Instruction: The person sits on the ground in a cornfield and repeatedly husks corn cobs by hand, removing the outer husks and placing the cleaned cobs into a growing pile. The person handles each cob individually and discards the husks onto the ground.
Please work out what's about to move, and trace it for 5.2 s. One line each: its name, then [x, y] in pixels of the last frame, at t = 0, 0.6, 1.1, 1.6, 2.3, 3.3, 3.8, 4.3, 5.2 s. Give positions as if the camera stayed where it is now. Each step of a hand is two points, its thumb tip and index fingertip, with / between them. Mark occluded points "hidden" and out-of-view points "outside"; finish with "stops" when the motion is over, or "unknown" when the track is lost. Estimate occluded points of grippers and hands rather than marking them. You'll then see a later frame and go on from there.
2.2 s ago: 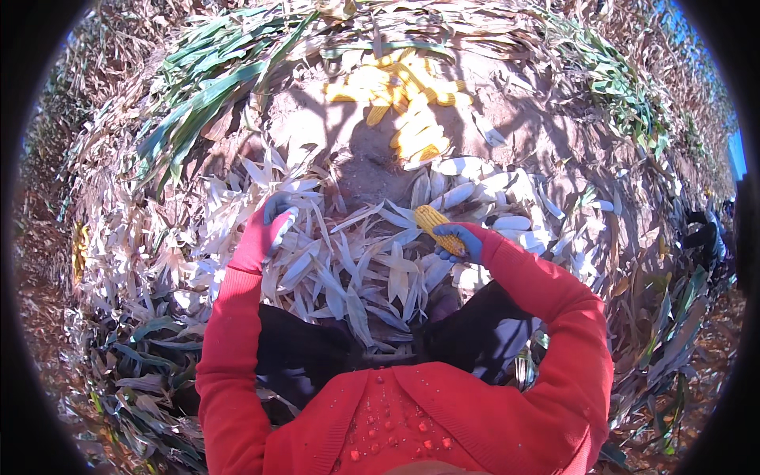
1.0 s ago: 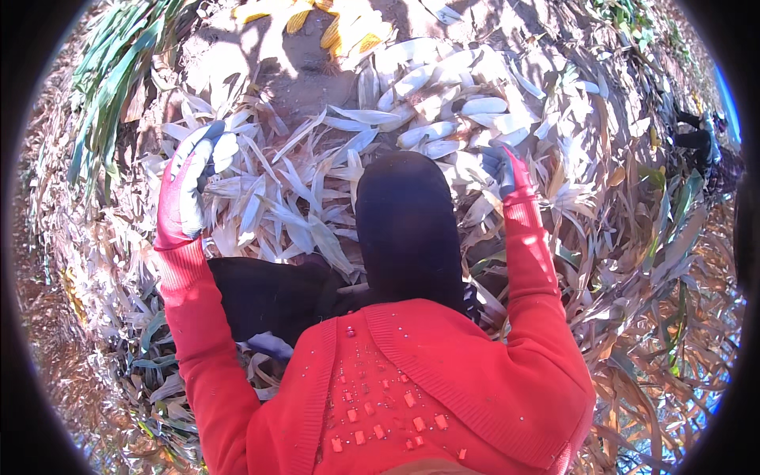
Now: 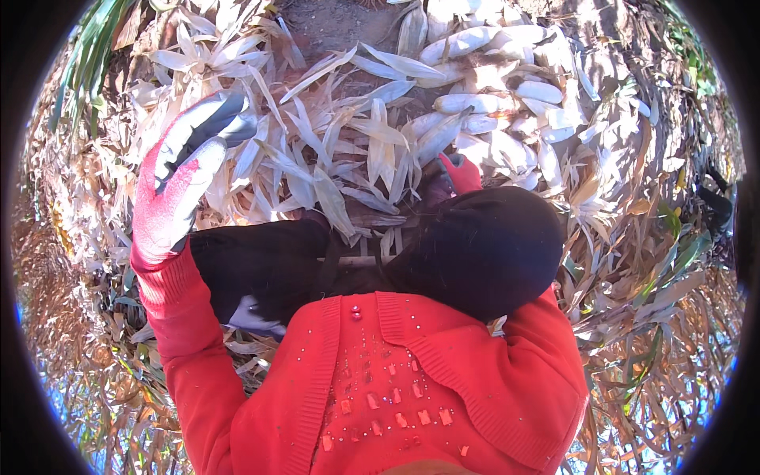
corn cob with dark patch at base: [437, 139] [435, 94] outside [298, 7] outside [173, 30] [230, 35] [283, 37] [280, 37]
left hand: [209, 141]/[227, 100] [274, 133]/[281, 79] [269, 88]/[259, 21] [283, 77]/[250, 16] [308, 58]/[275, 5] [188, 2]/outside [222, 15]/outside [173, 43]/[206, 17] [181, 35]/[192, 40]
right hand: [438, 157]/[446, 166] [420, 124]/[422, 95] outside outside outside [254, 166]/[275, 177] [292, 99]/[293, 47] [353, 92]/[363, 19] [284, 106]/[298, 43]

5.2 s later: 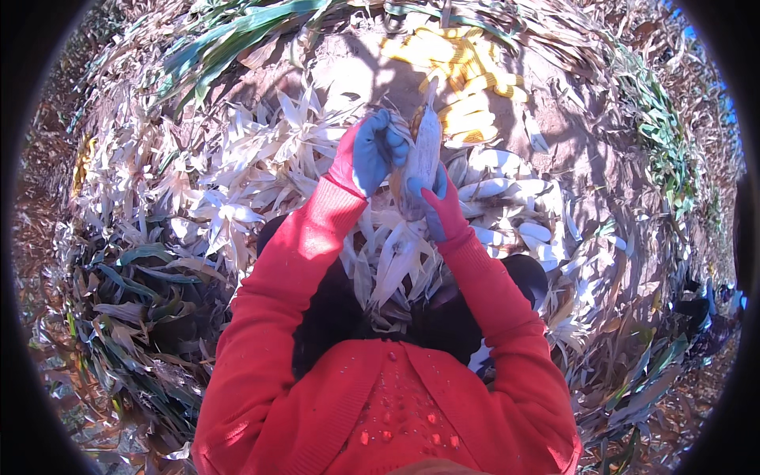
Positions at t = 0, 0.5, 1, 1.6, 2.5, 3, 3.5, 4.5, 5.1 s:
corn cob with dark patch at base: [424, 148] [455, 167] [513, 167] [478, 171] [449, 157] [467, 152] [432, 137] [399, 146] [399, 164]
left hand: [379, 111]/[388, 120] [363, 106]/[381, 102] [382, 137]/[391, 149] [454, 231]/[453, 193] [404, 188]/[404, 168] [444, 170]/[441, 126] [442, 151]/[441, 132] [413, 104]/[423, 101] [357, 93]/[378, 116]
right hand: [409, 185]/[419, 155] [490, 148]/[454, 144] [566, 153]/[544, 137] [502, 156]/[490, 137] [506, 150]/[495, 137] [509, 144]/[488, 123] [494, 142]/[477, 151] [386, 201]/[394, 162] [379, 192]/[387, 165]

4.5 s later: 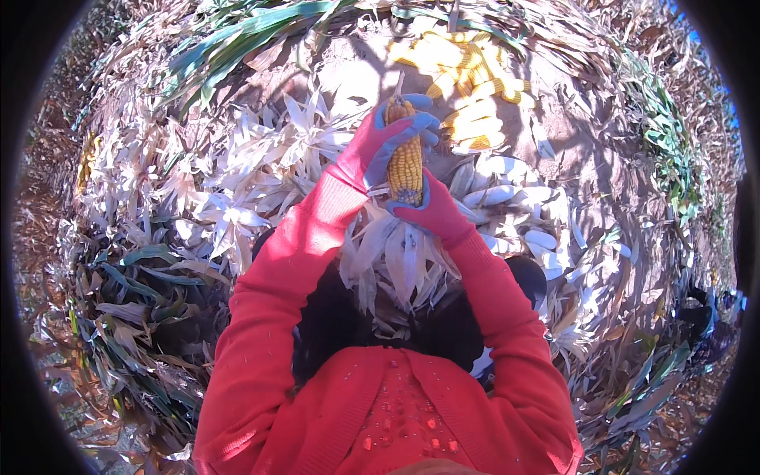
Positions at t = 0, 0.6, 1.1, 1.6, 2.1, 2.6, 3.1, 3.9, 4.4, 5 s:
corn cob with dark patch at base: [405, 154] [405, 172] [421, 153] [413, 160] [488, 157] [452, 158] [439, 180] [430, 255] [457, 105] [457, 105]
left hand: [420, 113]/[430, 109] [362, 101]/[383, 124] [448, 151]/[410, 115] [401, 132]/[404, 137] [419, 208]/[418, 198] [457, 232]/[463, 207] [454, 255]/[460, 233] [296, 96]/[245, 70] [335, 110]/[309, 86] [362, 118]/[348, 92]
right hand: [391, 210]/[399, 170] [385, 201]/[392, 174] [404, 189]/[430, 164] [407, 195]/[434, 169] [488, 164]/[489, 147] [462, 171]/[472, 146] [438, 196]/[447, 156] [433, 236]/[423, 242] [447, 176]/[448, 166] [610, 242]/[601, 216]

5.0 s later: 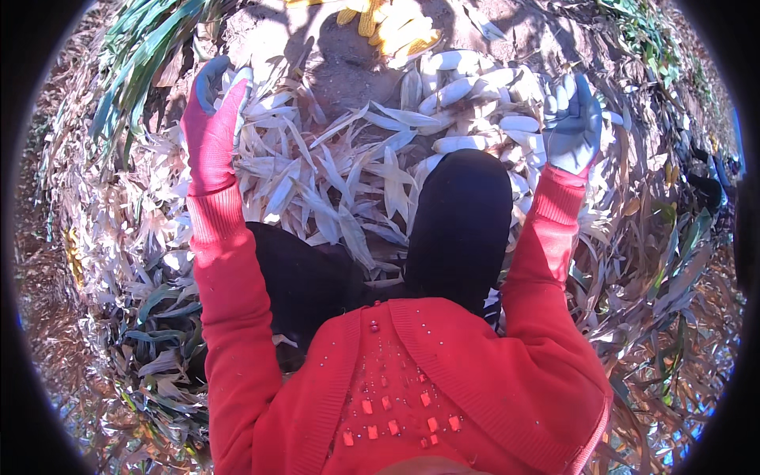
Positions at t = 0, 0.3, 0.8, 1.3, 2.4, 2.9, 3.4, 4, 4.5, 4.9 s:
ear of corn with pale husk: [463, 144] [463, 144] [452, 146] [437, 85] [350, 82] [353, 77] [317, 64] [270, 85] [322, 86] [316, 96]
left hand: [243, 76]/[223, 61] [228, 83]/[224, 67] [261, 82]/[249, 62] [311, 90]/[305, 71] [356, 134]/[340, 85] [365, 125]/[343, 72] [337, 75]/[325, 53] [256, 55]/[249, 50] [295, 65]/[295, 55] [278, 75]/[295, 69]
right hand: [593, 105]/[572, 77] [463, 185]/[462, 179] [416, 171]/[410, 161] [437, 70]/[429, 56] [370, 69]/[370, 76] [382, 51]/[378, 64] [385, 32]/[359, 36] [339, 132]/[331, 135] [339, 137]/[350, 77] [333, 140]/[344, 77]

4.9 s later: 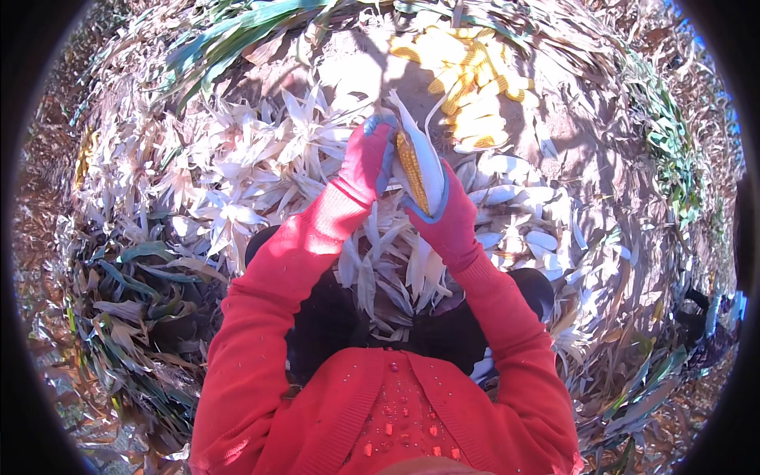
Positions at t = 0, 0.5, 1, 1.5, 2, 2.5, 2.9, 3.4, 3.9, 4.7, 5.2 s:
ear of corn with pale husk: [417, 166] [441, 172] [481, 160] [445, 171] [444, 165] [423, 139] [442, 181] [581, 177] [506, 148] [423, 127] [423, 127]
left hand: [388, 126]/[402, 128] [393, 124]/[407, 130] [355, 104]/[328, 78] [422, 203]/[418, 184] [427, 206]/[432, 183] [403, 199]/[407, 186] [433, 241]/[436, 217] [361, 143]/[348, 130] [284, 97]/[258, 69] [347, 127]/[341, 94] [359, 148]/[360, 115]
right hand: [408, 207]/[443, 160] [439, 171]/[437, 160] [488, 157]/[499, 147] [485, 161]/[466, 145] [476, 169]/[459, 163] [503, 151]/[498, 131] [411, 197]/[419, 167] [595, 177]/[580, 160] [459, 282]/[464, 278] [458, 283]/[455, 278] [453, 226]/[461, 244]

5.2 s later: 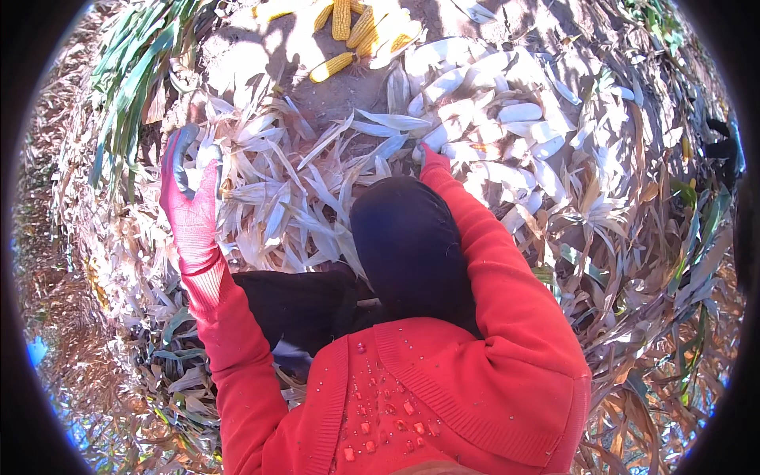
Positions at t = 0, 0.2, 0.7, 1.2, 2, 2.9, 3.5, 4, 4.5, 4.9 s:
ear of corn with pale husk: [441, 137] [437, 138] [321, 20] [273, 109] [304, 87] [224, 121] [243, 127] [255, 143] [251, 166] [241, 146]
left hand: [212, 158]/[192, 131] [224, 154]/[194, 124] [326, 145]/[274, 66] [319, 160]/[297, 111] [324, 131]/[277, 90] [263, 91]/[273, 82] [256, 100]/[245, 83] [234, 106]/[249, 95] [225, 105]/[275, 93] [213, 119]/[244, 109]
right hand: [417, 143]/[439, 155] [421, 141]/[432, 149] [337, 65]/[327, 51] [308, 92]/[309, 64] [358, 40]/[343, 43] [288, 132]/[295, 161] [295, 170]/[292, 113] [292, 194]/[300, 136] [306, 206]/[292, 150] [276, 178]/[273, 137]

